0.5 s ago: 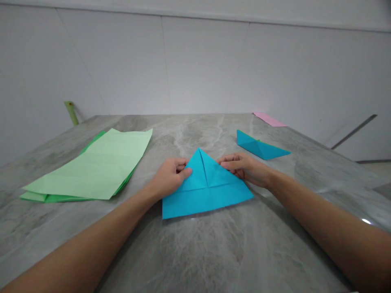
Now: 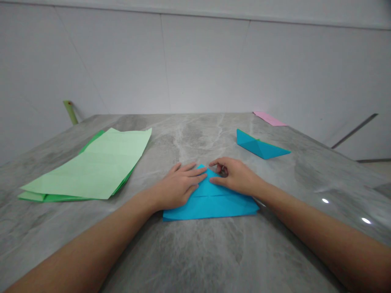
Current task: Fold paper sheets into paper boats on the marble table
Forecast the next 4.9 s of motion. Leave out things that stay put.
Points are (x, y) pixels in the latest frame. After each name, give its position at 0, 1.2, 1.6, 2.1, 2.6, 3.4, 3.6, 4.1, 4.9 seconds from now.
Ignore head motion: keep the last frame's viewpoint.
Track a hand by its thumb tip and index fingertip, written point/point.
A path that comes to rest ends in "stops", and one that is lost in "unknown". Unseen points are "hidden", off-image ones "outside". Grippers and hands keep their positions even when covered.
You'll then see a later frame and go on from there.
partly folded blue paper sheet: (208, 198) (210, 189) (210, 186) (216, 200) stops
left hand: (198, 186)/(209, 178) (201, 188)/(198, 193) (201, 188)/(203, 183) (203, 194)/(208, 201) (203, 195)/(208, 200) (203, 195)/(208, 199) (203, 195)/(210, 199) (202, 197)/(209, 198) (200, 195)/(210, 193)
right hand: (212, 180)/(210, 168) (219, 162)/(218, 166) (218, 167)/(216, 171) (219, 166)/(219, 171) (220, 163)/(223, 172) (218, 168)/(220, 174) (219, 170)/(219, 173) (218, 171)/(213, 154) (212, 183)/(198, 166)

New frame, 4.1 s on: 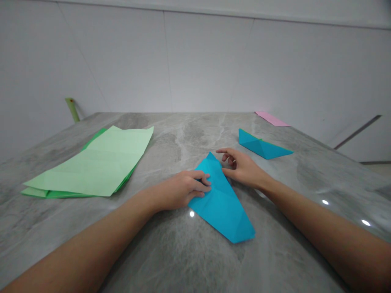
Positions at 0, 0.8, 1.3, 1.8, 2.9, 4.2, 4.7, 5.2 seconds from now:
partly folded blue paper sheet: (218, 199) (219, 198) (218, 199) (217, 197) (205, 187) (212, 190) (214, 189) (216, 189)
left hand: (204, 196)/(211, 197) (202, 194)/(211, 192) (202, 195)/(208, 193) (203, 194)/(204, 178) (195, 179)/(197, 175) (206, 200)/(201, 208) (207, 212)/(217, 202) (208, 233)/(219, 200)
right hand: (220, 170)/(215, 153) (214, 182)/(201, 164) (215, 186)/(201, 164) (211, 186)/(204, 165) (216, 179)/(212, 177) (212, 186)/(205, 177) (210, 175)/(204, 165) (209, 165)/(205, 155)

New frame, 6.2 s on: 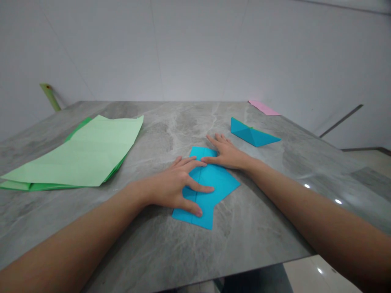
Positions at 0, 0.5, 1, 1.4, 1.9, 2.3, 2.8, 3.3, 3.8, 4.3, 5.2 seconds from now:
partly folded blue paper sheet: (206, 184) (206, 185) (206, 187) (204, 186) (205, 186) (205, 187) (206, 191) stops
left hand: (200, 217)/(213, 192) (200, 224)/(216, 191) (204, 203)/(212, 177) (199, 181)/(204, 180) (195, 205)/(175, 211) (186, 225)/(163, 232) (202, 197)/(208, 174) (201, 198)/(208, 174) (202, 198)/(208, 174) (203, 198)/(209, 173) (203, 211)/(205, 168)
right hand: (200, 161)/(207, 135) (204, 149)/(213, 131) (205, 151)/(212, 134) (204, 151)/(209, 134) (204, 151)/(210, 135) (204, 151)/(210, 135) (203, 154)/(207, 136) (205, 150)/(210, 135) (203, 156)/(207, 135) (204, 153)/(208, 135) (200, 181)/(199, 143)

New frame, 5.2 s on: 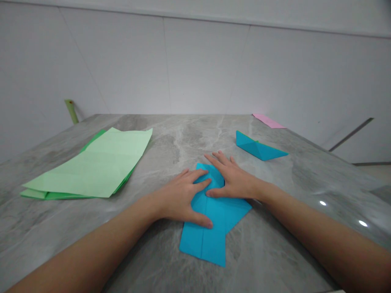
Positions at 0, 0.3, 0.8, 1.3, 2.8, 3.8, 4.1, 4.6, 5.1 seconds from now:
partly folded blue paper sheet: (214, 208) (214, 209) (214, 210) (214, 211) (214, 210) (212, 220) (213, 221) (212, 220) (207, 188)
right hand: (207, 196)/(206, 156) (208, 195)/(204, 158) (207, 196)/(203, 160) (205, 206)/(200, 163) (206, 198)/(210, 148) (208, 197)/(212, 149) (212, 182)/(217, 143) (216, 171)/(223, 141) (221, 157)/(218, 156)

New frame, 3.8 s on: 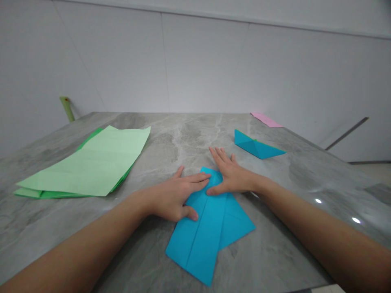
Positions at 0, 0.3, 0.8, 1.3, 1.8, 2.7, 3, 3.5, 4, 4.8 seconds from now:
partly folded blue paper sheet: (210, 218) (211, 219) (210, 218) (206, 186) (203, 186) (201, 178) (206, 191) (212, 200) (212, 201) (210, 189)
left hand: (201, 222)/(215, 183) (199, 220)/(216, 193) (198, 221)/(216, 196) (197, 185)/(197, 172) (199, 185)/(195, 172) (196, 160)/(191, 150) (198, 184)/(205, 173) (204, 198)/(208, 179) (204, 198)/(208, 179) (191, 178)/(194, 173)
right hand: (207, 195)/(210, 147) (210, 181)/(216, 142) (214, 170)/(221, 140) (219, 156)/(217, 154) (211, 157)/(224, 171) (210, 160)/(208, 154) (208, 175)/(211, 171) (213, 167)/(220, 176) (211, 159)/(220, 176) (220, 173)/(212, 171)

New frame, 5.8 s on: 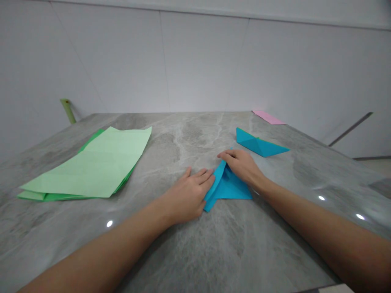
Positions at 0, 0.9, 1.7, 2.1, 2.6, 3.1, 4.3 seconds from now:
partly folded blue paper sheet: (225, 185) (222, 188) (214, 195) (210, 182) (210, 182) (213, 187) (213, 191)
left hand: (201, 197)/(217, 179) (209, 166)/(212, 164) (206, 168)/(204, 169) (217, 181)/(215, 180) (211, 170)/(209, 186) (213, 175)/(202, 192) (212, 179)/(196, 192)
right hand: (223, 156)/(217, 160) (208, 169)/(208, 150) (206, 169)/(215, 174) (213, 160)/(221, 165) (210, 166)/(211, 168) (209, 165)/(209, 154) (211, 163)/(213, 165)

